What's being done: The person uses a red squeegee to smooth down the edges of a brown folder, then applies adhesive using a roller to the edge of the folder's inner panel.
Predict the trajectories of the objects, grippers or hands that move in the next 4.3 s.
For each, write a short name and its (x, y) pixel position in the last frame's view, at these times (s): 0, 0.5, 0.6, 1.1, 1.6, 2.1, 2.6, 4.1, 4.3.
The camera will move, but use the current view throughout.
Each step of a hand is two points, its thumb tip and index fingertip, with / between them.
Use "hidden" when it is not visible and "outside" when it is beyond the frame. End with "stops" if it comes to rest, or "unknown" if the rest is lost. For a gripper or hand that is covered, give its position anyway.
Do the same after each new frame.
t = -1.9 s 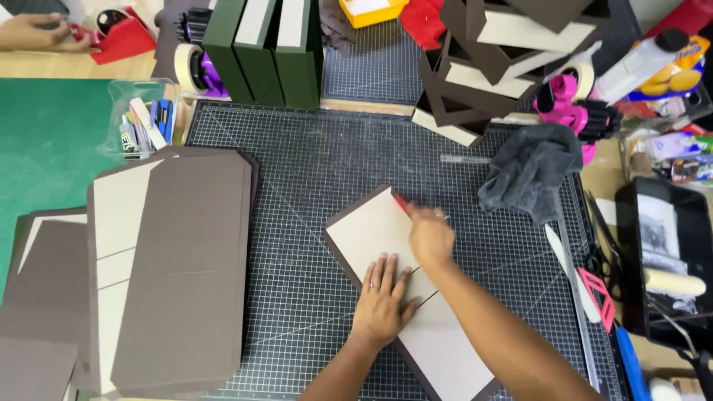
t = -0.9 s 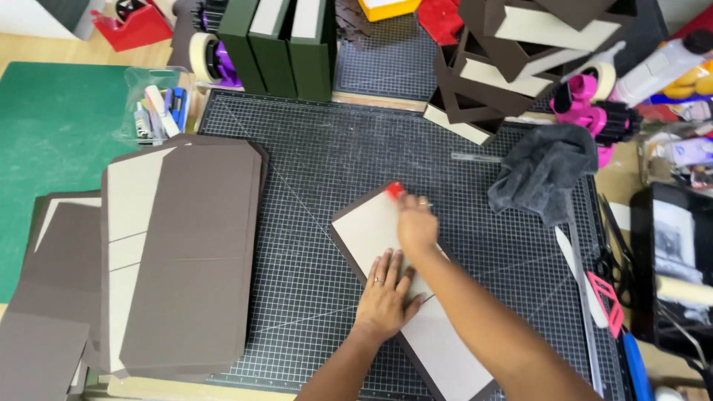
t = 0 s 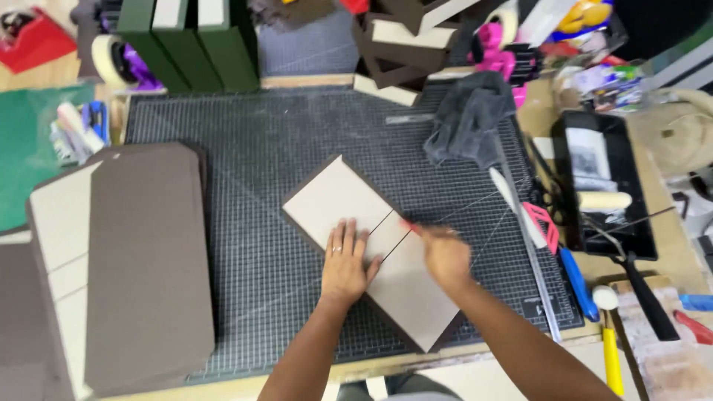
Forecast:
red squeegee: (409, 225) (427, 256) (428, 259) (451, 271) (476, 278) (459, 290) (406, 228) (450, 279) (418, 237)
left hand: (382, 259)/(365, 233) (382, 257)/(366, 231) (382, 256)/(367, 231) (383, 255)/(369, 228) (372, 255)/(361, 219) (387, 246)/(367, 222) stops
right hand: (427, 235)/(419, 230) (449, 277)/(436, 264) (441, 270)/(438, 266) (475, 299)/(463, 274) (476, 279)/(471, 263) (472, 292)/(457, 280) (414, 228)/(406, 222) (461, 279)/(452, 272) (425, 236)/(420, 233)

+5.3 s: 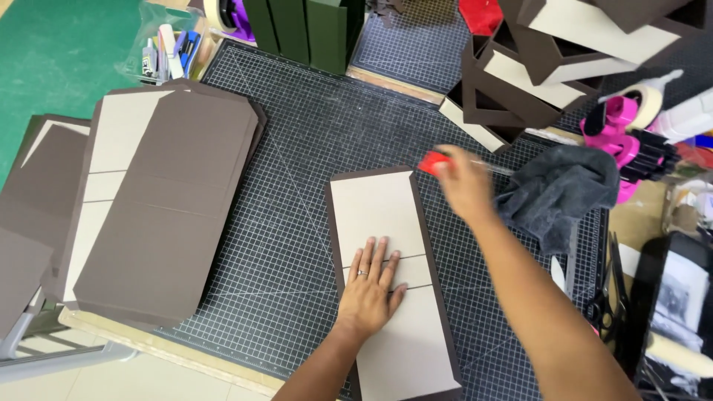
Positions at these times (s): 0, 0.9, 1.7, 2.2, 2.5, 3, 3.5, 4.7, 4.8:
red squeegee: (433, 163) (436, 226) (431, 198) (469, 238) (488, 353) (438, 227) (430, 207) outside outside
brown folder with cream inner panels: (393, 284) (391, 296) (390, 297) (392, 295) (394, 289) (392, 288) (391, 287) (391, 267) (395, 269)
dark gray cloth: (557, 192) (494, 196) (498, 186) (495, 189) (497, 244) (490, 189) (480, 175) (493, 364) (498, 371)
left hand: (406, 285)/(397, 249) (410, 295)/(404, 262) (410, 295)/(403, 262) (409, 294)/(402, 262) (411, 285)/(406, 256) (411, 289)/(406, 260) (409, 288)/(405, 260) (412, 263)/(405, 236) (415, 267)/(408, 239)
right hand: (439, 164)/(439, 149) (432, 203)/(440, 201) (428, 186)/(440, 190) (466, 211)/(474, 210) (465, 318)/(474, 301) (447, 199)/(451, 192) (441, 177)/(435, 177) outside/(455, 394) outside/(459, 382)

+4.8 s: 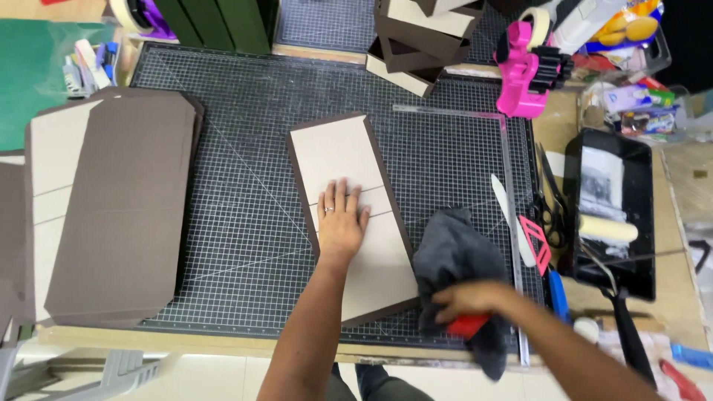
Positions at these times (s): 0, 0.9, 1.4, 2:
red squeegee: (468, 324) (409, 289) (410, 266) (422, 239)
dark gray cloth: (460, 276) (481, 164) (481, 164) (466, 175)
left hand: (368, 207)/(358, 186) (371, 236)/(359, 210) stops
right hand: (438, 319)/(433, 299) (422, 293)/(406, 276) (421, 273)/(408, 258) (418, 224)/(418, 221)

